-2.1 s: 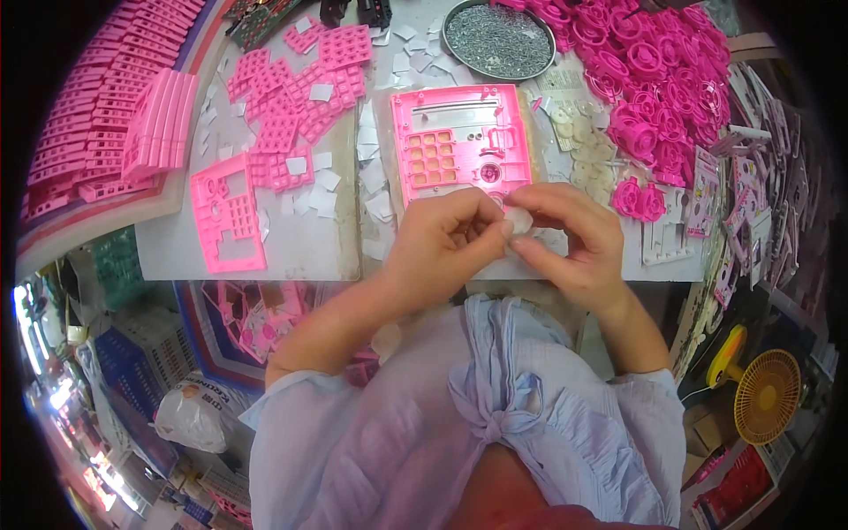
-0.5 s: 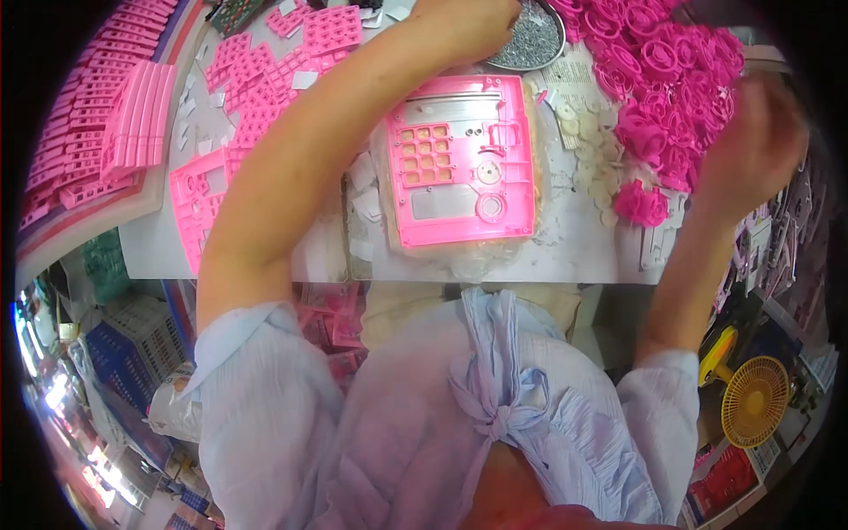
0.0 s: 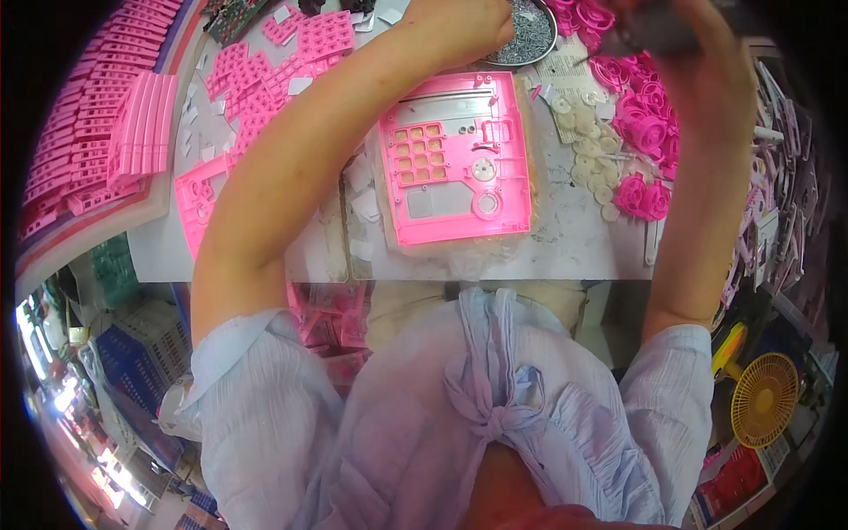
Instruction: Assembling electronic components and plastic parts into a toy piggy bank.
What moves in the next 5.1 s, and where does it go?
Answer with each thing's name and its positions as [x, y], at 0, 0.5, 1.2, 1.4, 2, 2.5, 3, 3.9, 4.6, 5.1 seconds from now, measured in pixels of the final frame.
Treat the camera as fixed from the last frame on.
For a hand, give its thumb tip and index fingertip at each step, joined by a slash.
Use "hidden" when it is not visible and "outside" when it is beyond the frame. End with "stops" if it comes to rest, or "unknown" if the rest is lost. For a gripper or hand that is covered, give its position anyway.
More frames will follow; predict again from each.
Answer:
grey electric screwdriver: [669, 29] [722, 227] [692, 166] [651, 151] [739, 91] hidden hidden hidden hidden hidden
pink keypad button sheet: hidden hidden hidden hidden [318, 82] [344, 108] [416, 161] hidden [412, 172] [412, 172]
brown and green circuit board with wires: hidden hidden hidden hidden hidden hidden hidden hidden [176, 78] [403, 110]
left hand: [497, 30]/[481, 30] [500, 208]/[503, 198] [468, 206]/[479, 181] [469, 202]/[472, 191] [327, 94]/[314, 71] [319, 141]/[320, 114] [339, 221]/[337, 190] [252, 15]/[227, 24] [174, 69]/[120, 90] [232, 305]/[193, 266]

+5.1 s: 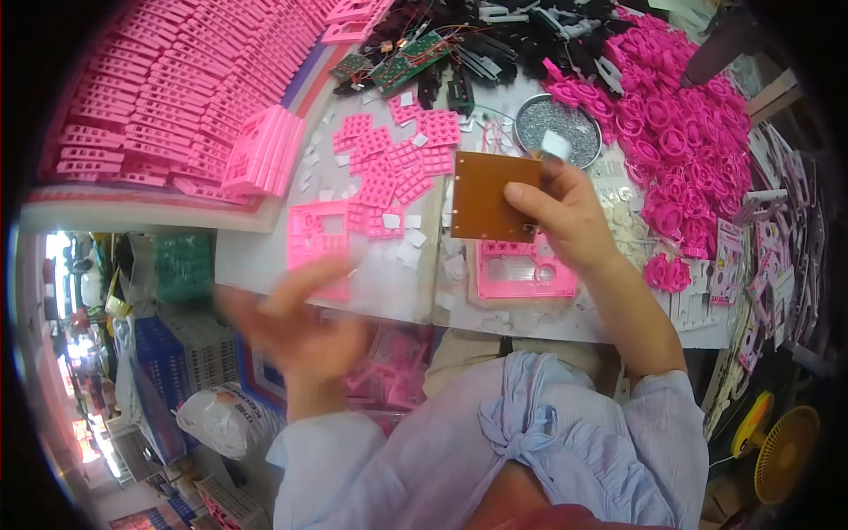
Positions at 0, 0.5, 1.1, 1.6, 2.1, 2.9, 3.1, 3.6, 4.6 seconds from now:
brown and green circuit board with wires: [496, 196] [420, 233] [422, 248] [421, 234] [434, 244] [519, 285] [538, 333] [515, 236] [499, 234]
left hand: [357, 299]/[349, 257] [425, 252]/[419, 209] [412, 257]/[427, 232] [403, 247]/[439, 207] [424, 257]/[446, 225] [513, 308]/[528, 294] [517, 344]/[531, 327] [497, 357]/[509, 319] [495, 291]/[493, 252]
right hand: [503, 191]/[486, 174] [514, 176]/[496, 183] [479, 167]/[476, 180] [478, 218]/[485, 235] [487, 248]/[478, 255] [558, 344]/[532, 298] [587, 332]/[574, 289] [519, 224]/[510, 206] [546, 242]/[536, 207]

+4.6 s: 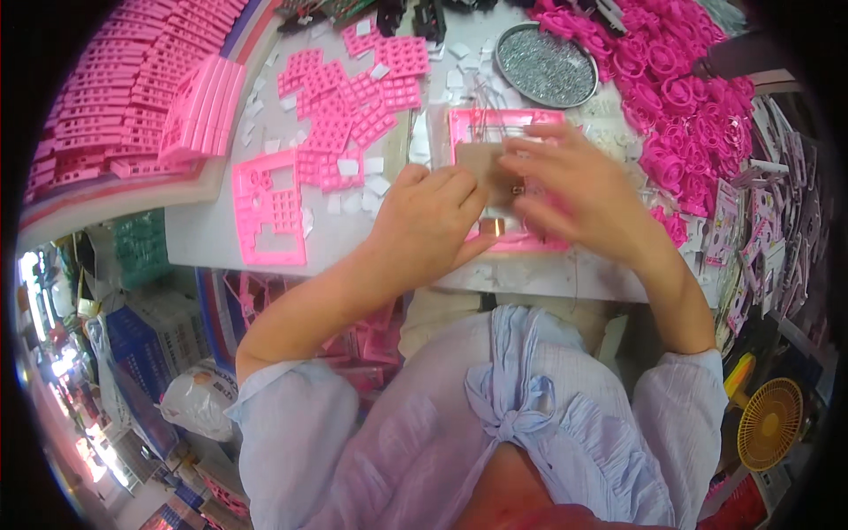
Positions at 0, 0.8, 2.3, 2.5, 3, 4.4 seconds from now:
grey electric screwdriver: [742, 56] [736, 62] [703, 182] [664, 116] [623, 96] [638, 158]
left hand: [482, 242]/[480, 196] [557, 70]/[557, 65] [500, 194]/[495, 185] [494, 207]/[483, 202] [489, 223]/[482, 219] [537, 50]/[531, 52]
right hand: [547, 188]/[538, 146] [703, 39]/[701, 18] [593, 167]/[594, 126] [558, 123]/[555, 93] [507, 117]/[511, 96] [525, 180]/[528, 142]

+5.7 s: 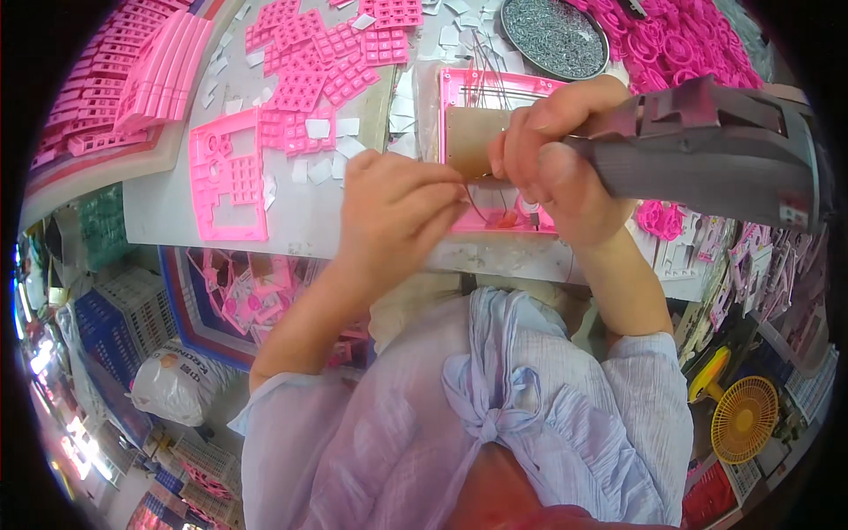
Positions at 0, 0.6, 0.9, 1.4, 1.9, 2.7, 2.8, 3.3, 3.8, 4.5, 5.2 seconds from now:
grey electric screwdriver: [696, 162] [676, 142] [701, 182] [631, 46] [657, 39] hidden hidden hidden [664, 28] stops
left hand: [457, 204]/[457, 199] [464, 191]/[463, 185] [470, 198]/[466, 185] [432, 186]/[426, 168] [481, 220]/[484, 210] [476, 244]/[477, 231] [449, 242]/[462, 232] [460, 194]/[455, 180] [469, 192]/[471, 177] [474, 186]/[476, 171] [468, 192]/[473, 177]
right hand: [548, 154]/[545, 110] [494, 168]/[507, 129] [548, 194]/[553, 119] [463, 67]/[467, 56] [523, 58]/outside [539, 199]/[534, 187] [521, 204]/[512, 194] [492, 181]/[500, 168] [496, 177]/[495, 165] stops

